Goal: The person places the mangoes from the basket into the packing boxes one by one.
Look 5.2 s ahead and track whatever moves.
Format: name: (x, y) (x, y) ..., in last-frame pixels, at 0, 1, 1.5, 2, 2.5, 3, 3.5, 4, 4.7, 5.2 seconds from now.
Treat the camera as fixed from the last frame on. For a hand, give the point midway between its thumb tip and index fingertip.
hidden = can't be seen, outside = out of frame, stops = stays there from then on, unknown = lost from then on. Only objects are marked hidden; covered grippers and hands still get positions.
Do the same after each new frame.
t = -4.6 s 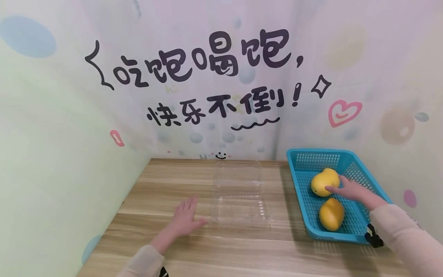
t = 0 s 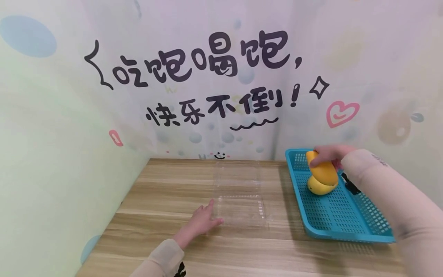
small orange-yellow mango: (323, 169) (277, 170) (255, 185) (247, 196) (240, 200) (236, 204) (231, 207) (229, 209) stops
right hand: (310, 163) (269, 163) (249, 178) (242, 189) (235, 193) (231, 198) (225, 200) (221, 202) (222, 200) (249, 153)

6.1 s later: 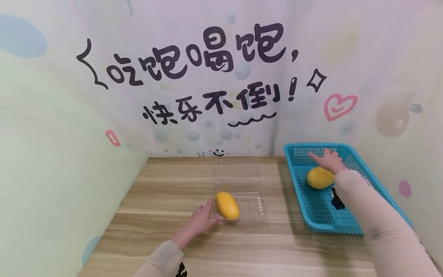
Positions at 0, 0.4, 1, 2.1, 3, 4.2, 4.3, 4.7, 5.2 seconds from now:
large yellow mango: (320, 178) (320, 176) (319, 176) (319, 178) (321, 156) (271, 145) (265, 149) (251, 171) (245, 186)
right hand: (316, 151) (316, 166) (314, 172) (318, 175) (318, 151) (270, 143) (264, 147) (249, 167) (243, 184)

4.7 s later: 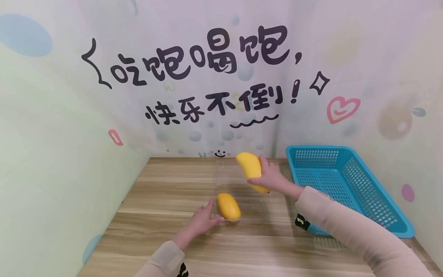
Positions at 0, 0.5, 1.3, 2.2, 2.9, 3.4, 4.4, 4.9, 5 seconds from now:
large yellow mango: (253, 172) (247, 187) (247, 198) (249, 203) stops
right hand: (252, 168) (245, 185) (245, 195) (245, 200) (251, 169) (258, 165) (261, 164) (263, 166) (263, 167)

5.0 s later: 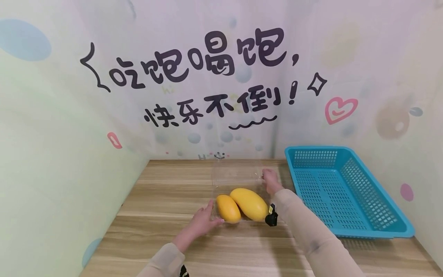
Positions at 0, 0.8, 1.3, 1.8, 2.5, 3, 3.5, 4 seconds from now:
left hand: (217, 210) (217, 210) (217, 210) (217, 209) (213, 208) (209, 213) (210, 216) (209, 212)
right hand: (262, 168) (265, 165) (267, 156) (267, 153) (267, 174) (272, 198) (272, 211) (272, 213)

